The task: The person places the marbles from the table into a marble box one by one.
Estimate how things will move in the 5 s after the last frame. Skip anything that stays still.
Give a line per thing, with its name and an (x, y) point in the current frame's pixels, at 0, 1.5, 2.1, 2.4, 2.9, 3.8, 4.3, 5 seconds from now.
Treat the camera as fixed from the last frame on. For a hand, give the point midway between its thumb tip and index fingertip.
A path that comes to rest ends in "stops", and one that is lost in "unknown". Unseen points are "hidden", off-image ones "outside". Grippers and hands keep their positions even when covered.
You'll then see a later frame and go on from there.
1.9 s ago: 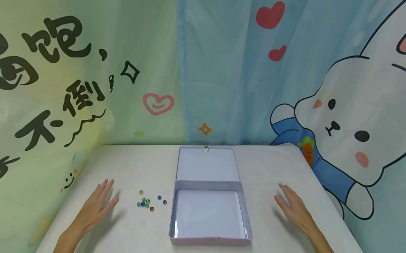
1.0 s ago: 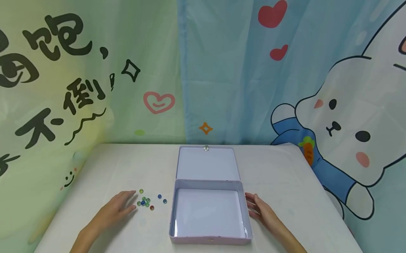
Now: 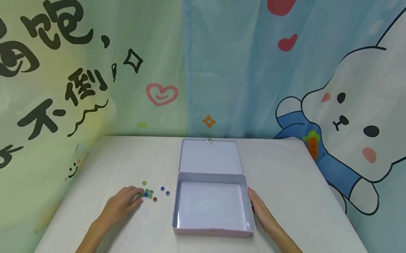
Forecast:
clear green glass marble: (141, 195) (143, 188) (166, 174) (182, 177) (216, 179) (235, 203) (235, 206) (215, 203)
left hand: (150, 194) (151, 185) (172, 175) (187, 177) (220, 180) (237, 201) (238, 205) (242, 190)

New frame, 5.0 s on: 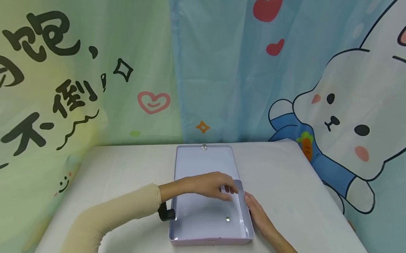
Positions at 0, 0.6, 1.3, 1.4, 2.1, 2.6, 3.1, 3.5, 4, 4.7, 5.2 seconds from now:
yellow-green glass marble: (139, 193) (139, 193) (139, 193) (139, 193) (139, 192) (148, 188) (170, 187) (187, 190) (218, 192) (229, 210) (228, 212)
left hand: (238, 195) (174, 180) (147, 192) (146, 192) (146, 193) (155, 187) (177, 186) (194, 188) (224, 190) (235, 205) (235, 206)

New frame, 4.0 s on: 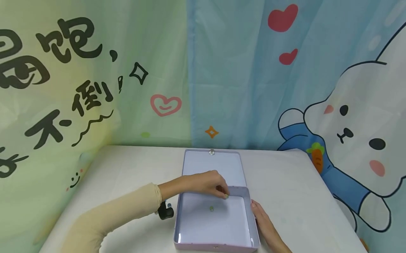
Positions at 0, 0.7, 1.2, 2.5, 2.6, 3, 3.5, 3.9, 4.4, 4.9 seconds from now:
yellow-green glass marble: (226, 196) (236, 216) (235, 218) (224, 232) stops
left hand: (231, 195) (241, 212) (241, 213) (172, 181) (162, 186) (147, 201) (155, 203) (156, 205) (154, 206) (152, 206)

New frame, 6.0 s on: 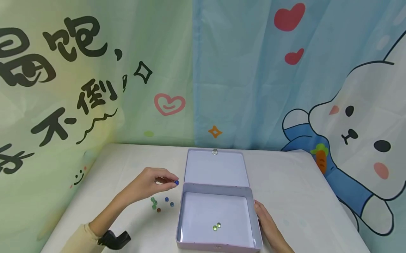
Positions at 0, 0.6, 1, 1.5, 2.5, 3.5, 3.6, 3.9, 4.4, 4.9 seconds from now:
dark blue glass marble: (177, 182) (213, 188) (239, 197) (242, 207) (218, 221) stops
left hand: (182, 183) (216, 189) (240, 198) (243, 205) (240, 207) (176, 182) (168, 186) (158, 194) (160, 197) (158, 194)

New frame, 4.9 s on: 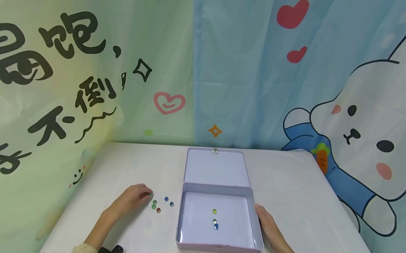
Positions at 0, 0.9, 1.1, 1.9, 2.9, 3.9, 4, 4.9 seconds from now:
green glass marble: (152, 195) (171, 189) (180, 190) (226, 201) (237, 219) (236, 220) (227, 236) (227, 236)
left hand: (158, 194) (178, 189) (186, 189) (230, 199) (241, 215) (241, 217) (243, 214) (197, 200)

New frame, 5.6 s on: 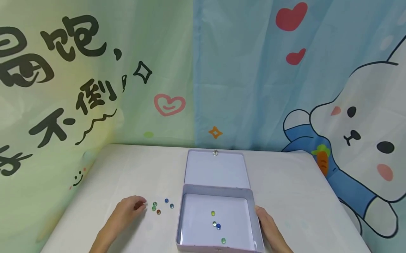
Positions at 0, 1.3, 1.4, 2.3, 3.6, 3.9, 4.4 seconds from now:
green glass marble: (154, 209) (154, 208) (154, 209) (157, 212) (199, 203) (215, 203) (234, 210)
left hand: (153, 203) (161, 210) (161, 210) (166, 214) (204, 202) (218, 201) (237, 207)

